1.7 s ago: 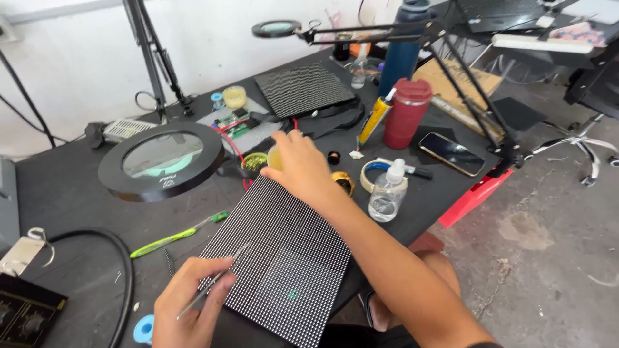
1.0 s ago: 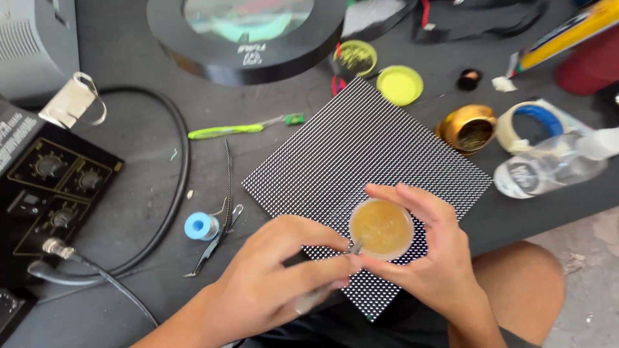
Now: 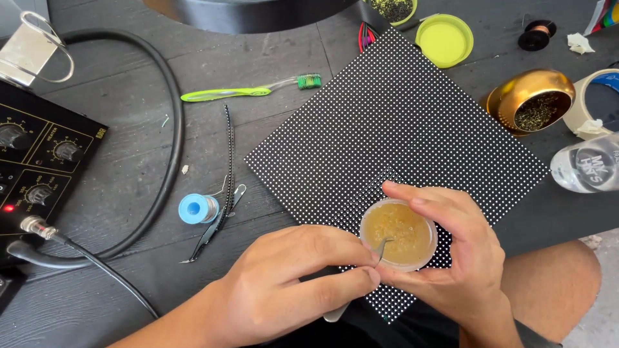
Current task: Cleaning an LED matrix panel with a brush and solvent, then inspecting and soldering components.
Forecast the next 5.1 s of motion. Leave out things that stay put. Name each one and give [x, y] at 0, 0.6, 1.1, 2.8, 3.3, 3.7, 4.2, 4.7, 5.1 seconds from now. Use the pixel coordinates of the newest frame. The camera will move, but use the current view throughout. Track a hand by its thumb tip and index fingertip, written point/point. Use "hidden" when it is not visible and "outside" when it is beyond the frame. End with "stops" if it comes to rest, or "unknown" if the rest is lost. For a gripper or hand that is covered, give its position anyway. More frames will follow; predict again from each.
clear tub of yellow flux: [399, 235] [397, 236] [398, 235] [464, 189] stops
silver metal tweezers: [358, 282] [357, 282] [357, 282] [341, 321] [339, 317] [338, 317] [330, 309] [331, 303] [332, 301]
left hand: [356, 287]/[377, 275] [354, 287]/[376, 273] [355, 287]/[375, 272] [363, 326]/[358, 336] [359, 321]/[357, 334] [359, 319]/[355, 334] [350, 316]/[347, 324] [349, 306]/[343, 314] [350, 302]/[342, 310]
right hand: [365, 260]/[413, 204] [365, 258]/[411, 206] [366, 258]/[410, 206] outside outside outside outside outside outside

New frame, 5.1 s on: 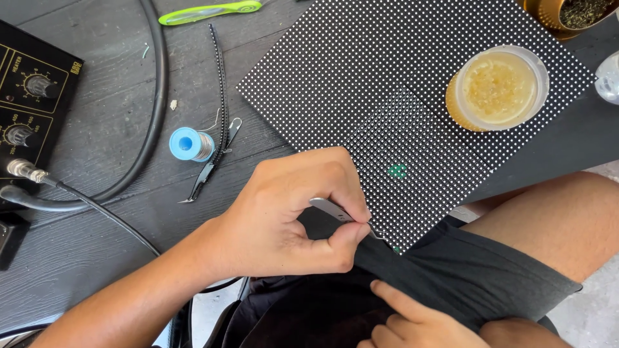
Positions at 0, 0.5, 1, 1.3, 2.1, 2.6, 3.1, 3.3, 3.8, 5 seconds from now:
silver metal tweezers: [343, 215] [351, 223] [346, 230] [351, 231] [352, 231] [351, 229] [353, 231] [355, 227] [348, 214] [314, 138]
left hand: [365, 216]/[355, 222] [371, 231]/[366, 235] [374, 241]/[369, 244] [372, 239]/[372, 243] [371, 240]/[376, 242] [372, 243]/[369, 243] [369, 240]/[371, 249] [365, 234]/[370, 247] [374, 225]/[374, 233] [348, 150]/[343, 140]
right hand: [382, 336]/[372, 339] [396, 337]/[406, 346] [468, 341]/[495, 338] [521, 298]/[525, 309] [551, 266]/[547, 291] [491, 252]/[468, 232] [457, 229]/[422, 221] [465, 224]/[428, 228] [520, 224]/[474, 221] outside

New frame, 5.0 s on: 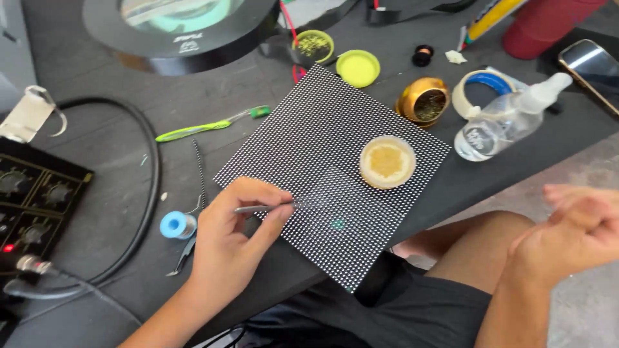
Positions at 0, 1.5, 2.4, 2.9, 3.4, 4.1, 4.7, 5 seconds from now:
silver metal tweezers: [269, 207] [278, 189] stops
blue solder wire spool: [178, 225] [178, 225] [322, 307] [404, 212] [412, 236] [424, 275] [396, 314] [362, 304]
black soldering iron: hidden outside outside outside outside [223, 221] [233, 238] [208, 229]
left hand: [287, 210]/[282, 204] [161, 180]/[156, 180] outside outside outside [192, 222]/[196, 217] [209, 220]/[219, 224] [183, 213]/[188, 214]
right hand: [602, 195]/[565, 211] [367, 219]/[347, 188] [320, 322]/[287, 285] [404, 225]/[384, 234] unknown

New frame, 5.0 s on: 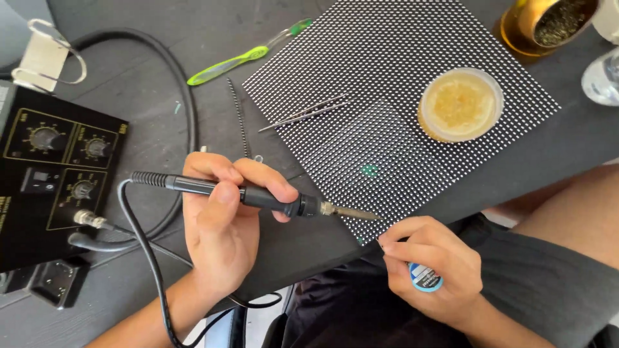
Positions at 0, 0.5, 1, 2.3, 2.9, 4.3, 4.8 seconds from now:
blue solder wire spool: [426, 275] [410, 262] [417, 256] [411, 256] [408, 256] [420, 254] [419, 253]
black soldering iron: [256, 197] [240, 196] [234, 202] [243, 210] [244, 209] [239, 229] [240, 226]
left hand: [229, 186]/[234, 186] [206, 185]/[212, 184] [198, 178]/[208, 168] [221, 194]/[221, 191] [222, 194]/[222, 191] [229, 214]/[223, 207] [233, 211]/[226, 206]
right hand: [391, 249]/[390, 250] [374, 236]/[381, 235] [381, 232]/[385, 227] [379, 231]/[379, 227] [377, 232]/[377, 226] [402, 236]/[405, 237] [402, 239]/[406, 238]

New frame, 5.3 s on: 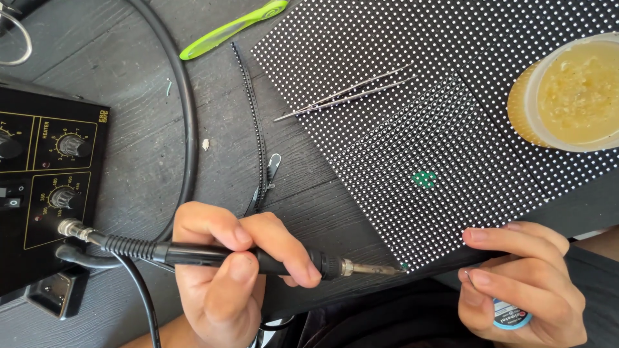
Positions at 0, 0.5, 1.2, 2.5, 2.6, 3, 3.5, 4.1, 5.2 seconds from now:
blue solder wire spool: [511, 313] [510, 312] [508, 311] [508, 312] [508, 312] [508, 312] [509, 311] outside outside
black soldering iron: [263, 261] [265, 255] [262, 247] [262, 245] [262, 245] [261, 245] [256, 246] [265, 265] hidden
left hand: [244, 258]/[238, 244] [249, 253]/[245, 240] [243, 241]/[242, 229] [246, 241]/[247, 228] [247, 241]/[247, 229] [244, 240]/[244, 227] [235, 240]/[235, 230] [230, 262]/[233, 245] unknown
right hand: [473, 275]/[481, 277] [474, 276]/[481, 277] [472, 274]/[480, 276] [471, 276]/[479, 279] [471, 276]/[479, 279] [470, 277]/[478, 279] [473, 274]/[479, 276] outside unknown

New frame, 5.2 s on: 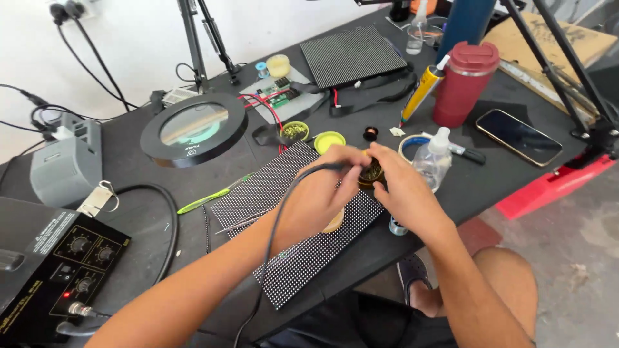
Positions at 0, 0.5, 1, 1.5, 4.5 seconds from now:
black soldering iron: [340, 168] [362, 167] outside outside hidden
left hand: [359, 169]/[360, 160] [370, 171]/[372, 164] outside/[105, 342] outside unknown

